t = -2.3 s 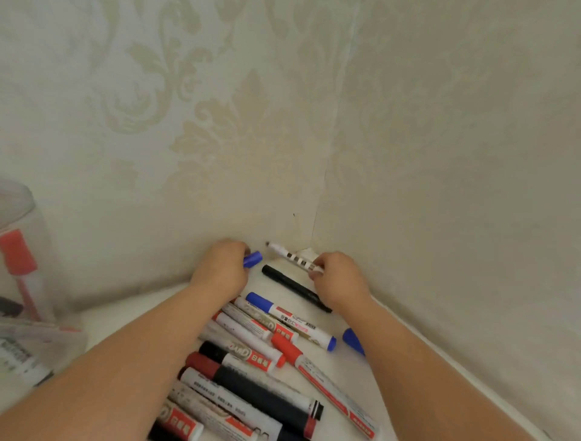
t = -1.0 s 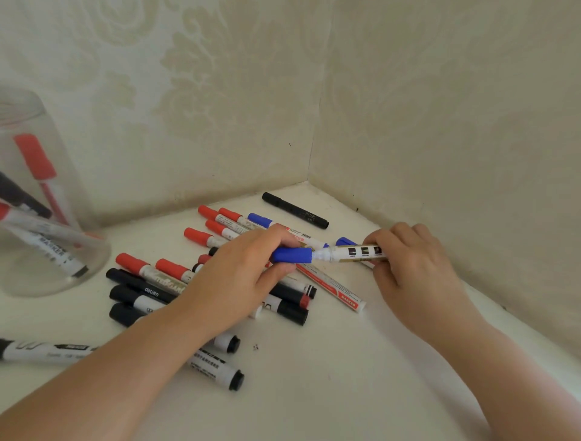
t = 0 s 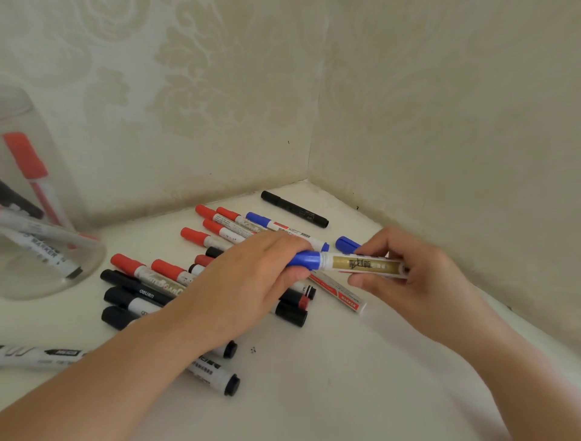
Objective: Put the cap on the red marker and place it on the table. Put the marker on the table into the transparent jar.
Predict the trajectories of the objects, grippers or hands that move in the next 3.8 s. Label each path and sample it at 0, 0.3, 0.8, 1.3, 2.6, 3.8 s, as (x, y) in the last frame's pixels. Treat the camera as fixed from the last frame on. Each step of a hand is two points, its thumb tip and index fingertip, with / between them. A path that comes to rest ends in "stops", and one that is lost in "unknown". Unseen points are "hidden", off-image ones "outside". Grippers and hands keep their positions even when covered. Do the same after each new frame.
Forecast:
transparent plastic jar: (38, 195) (38, 195) (38, 195) (38, 195) (26, 198) (128, 215)
blue marker with gold label: (350, 264) (346, 274) (340, 258) (306, 279) (284, 275) (284, 275)
bunch of black-capped markers: (154, 314) (154, 314) (154, 314) (131, 363) (100, 306) outside
left hand: (312, 266)/(314, 250) (307, 272)/(309, 258) (300, 261)/(302, 240) (147, 291)/(159, 260) (66, 246)/outside (113, 284)/(18, 183)
right hand: (350, 277)/(359, 267) (345, 284)/(352, 283) (339, 266)/(346, 263) (319, 291)/(316, 270) (143, 316)/(148, 260) (60, 146)/(106, 88)

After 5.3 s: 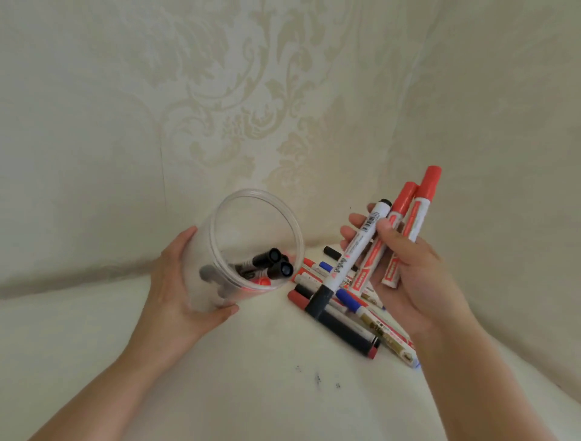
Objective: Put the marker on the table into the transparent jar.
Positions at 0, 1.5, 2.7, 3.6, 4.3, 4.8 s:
transparent plastic jar: (243, 253) (258, 264) (248, 253) (253, 258) (251, 266) (251, 274)
bunch of black-capped markers: (268, 266) (285, 284) (273, 270) (276, 277) (286, 285) (285, 292)
bunch of red and black-capped white markers: (386, 241) (312, 154) (237, 261) (237, 263) (238, 273) (234, 283)
pair of thick red and black markers: (336, 323) (336, 323) (336, 323) (432, 192) (295, 239) (258, 264)
left hand: (243, 316)/(201, 228) (247, 313)/(220, 233) (241, 317)/(204, 229) (242, 317)/(213, 234) (245, 317)/(218, 232) (237, 302)/(213, 226)
right hand: (378, 221)/(366, 210) (297, 180)/(306, 192) (372, 206)/(355, 214) (400, 181)/(387, 198) (254, 244)/(295, 222) (284, 254)/(272, 254)

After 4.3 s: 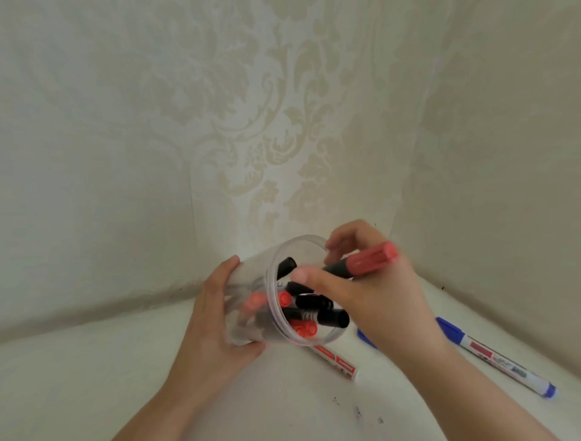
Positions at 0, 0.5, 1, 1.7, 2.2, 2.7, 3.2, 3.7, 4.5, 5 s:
transparent plastic jar: (281, 293) (281, 302) (270, 288) (277, 291) (261, 276) (279, 285) (268, 289) (281, 286) (266, 272) (278, 280)
blue marker with gold label: (365, 337) (365, 337) (365, 337) (365, 337) (363, 291) (386, 232) (343, 242) (285, 270) (257, 260) (264, 264)
bunch of black-capped markers: (318, 311) (317, 319) (311, 312) (305, 304) (292, 284) (309, 298) (308, 301) (311, 297) (295, 277) (307, 292)
bunch of red and black-capped white markers: (268, 300) (265, 311) (258, 306) (250, 302) (238, 285) (254, 297) (258, 295) (254, 295) (240, 282) (254, 289)
pair of thick red and black markers: (331, 271) (293, 295) (276, 292) (276, 297) (264, 282) (277, 292) (281, 290) (279, 287) (262, 272) (274, 282)
red-capped white marker: (334, 360) (334, 360) (334, 360) (334, 360) (334, 360) (376, 263) (300, 252) hidden hidden hidden
pair of red-capped white markers: (361, 313) (361, 313) (361, 313) (361, 313) (361, 313) (361, 313) (361, 313) (361, 313) (329, 300) (394, 158)
left hand: (277, 345)/(246, 259) (268, 330)/(242, 254) (283, 346)/(243, 259) (273, 347)/(242, 266) (267, 344)/(230, 265) (278, 344)/(240, 261) (278, 344)/(245, 262) (280, 345)/(242, 261) (272, 342)/(228, 258) (270, 340)/(237, 263)
right hand: (287, 274)/(326, 249) (316, 281)/(303, 281) (287, 313)/(286, 308) (400, 331)/(392, 328) (349, 302)/(357, 295) (359, 254)/(374, 262) (279, 258)/(298, 253) (293, 239)/(328, 216) (334, 312)/(335, 296) (328, 169)/(327, 205)

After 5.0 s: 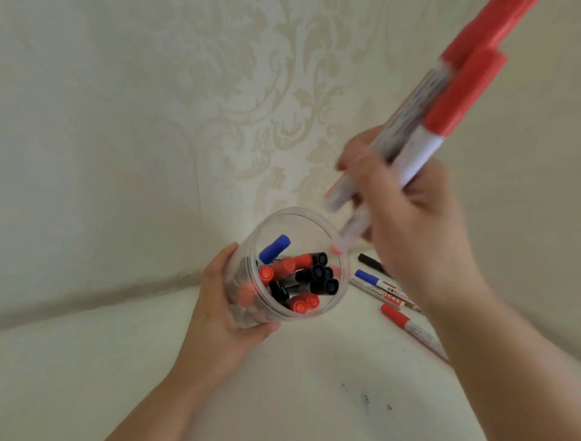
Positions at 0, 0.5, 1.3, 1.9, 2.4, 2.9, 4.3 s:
transparent plastic jar: (286, 267) (286, 272) (283, 289) (281, 269) (285, 278) (289, 279) (287, 289)
bunch of black-capped markers: (316, 279) (310, 281) (321, 298) (313, 282) (317, 292) (321, 294) (326, 303)
pair of thick red and black markers: (283, 269) (287, 274) (290, 280) (276, 274) (280, 284) (283, 285) (286, 288)
pair of red-capped white markers: (419, 132) (330, 229) (315, 257) (277, 258) (282, 264) (286, 266) (298, 263)
bunch of slim red and blue markers: (390, 298) (390, 298) (390, 298) (390, 298) (382, 285) hidden (312, 264)
left hand: (278, 327)/(245, 249) (282, 327)/(245, 248) (289, 329)/(253, 249) (283, 334)/(242, 250) (273, 333)/(247, 250) (271, 333)/(247, 255) (286, 342)/(258, 256)
right hand: (342, 149)/(341, 187) (295, 201)/(333, 194) (287, 228)/(293, 232) (349, 241)/(342, 235) (391, 295)/(389, 291) (333, 291)/(336, 289) (332, 254)/(292, 242)

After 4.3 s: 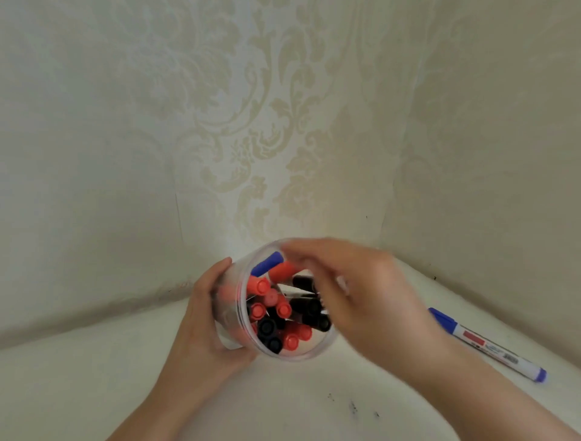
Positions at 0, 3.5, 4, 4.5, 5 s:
transparent plastic jar: (271, 300) (285, 291) (297, 298) (274, 290) (287, 288)
blue marker with gold label: (265, 266) (264, 267) (268, 274) (242, 269) (249, 268)
bunch of black-capped markers: (310, 312) hidden hidden (314, 290) (322, 293)
pair of thick red and black markers: (270, 298) (286, 294) (288, 299) (259, 292) (268, 292)
pair of red-capped white markers: (281, 273) (297, 268) (297, 266) (268, 260) (276, 259)
bunch of slim red and blue markers: (286, 277) (291, 267) (289, 264) (288, 262) (294, 262)
large blue-capped white marker: (488, 346) (326, 307) (321, 317) (292, 310) (303, 311)
thin all-black marker: hidden hidden hidden (362, 270) (355, 200)
left hand: (271, 354)/(240, 267) (300, 361)/(266, 273) (310, 373)/(266, 265) (295, 360)/(257, 278) (296, 356)/(262, 273)
right hand: (311, 264)/(269, 253) (329, 320)/(320, 314) (330, 282)/(315, 305) (366, 281)/(369, 263) (356, 189)/(388, 98)

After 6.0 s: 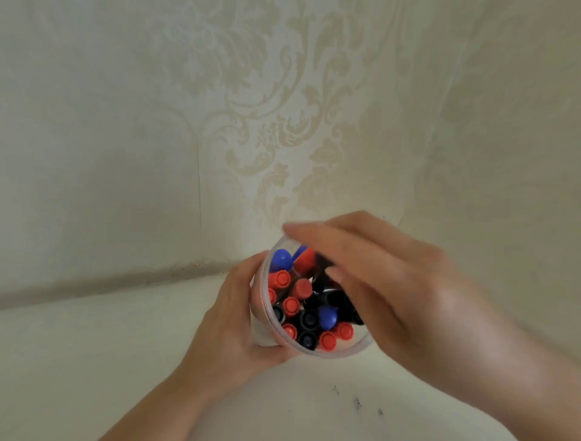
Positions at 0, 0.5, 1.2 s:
transparent plastic jar: (300, 298) (312, 282) (332, 289)
blue marker with gold label: (281, 261) (277, 255) (318, 239)
bunch of black-capped markers: (341, 305) (345, 299) (362, 298)
pair of red-capped white markers: (304, 262) (307, 255) (342, 241)
large blue-capped white marker: (327, 316) (318, 311) (334, 268)
left hand: (310, 345)/(277, 254) (306, 345)/(270, 254) (340, 371)/(312, 271)
right hand: (347, 271)/(284, 232) (322, 269)/(340, 213) (328, 342)/(347, 274)

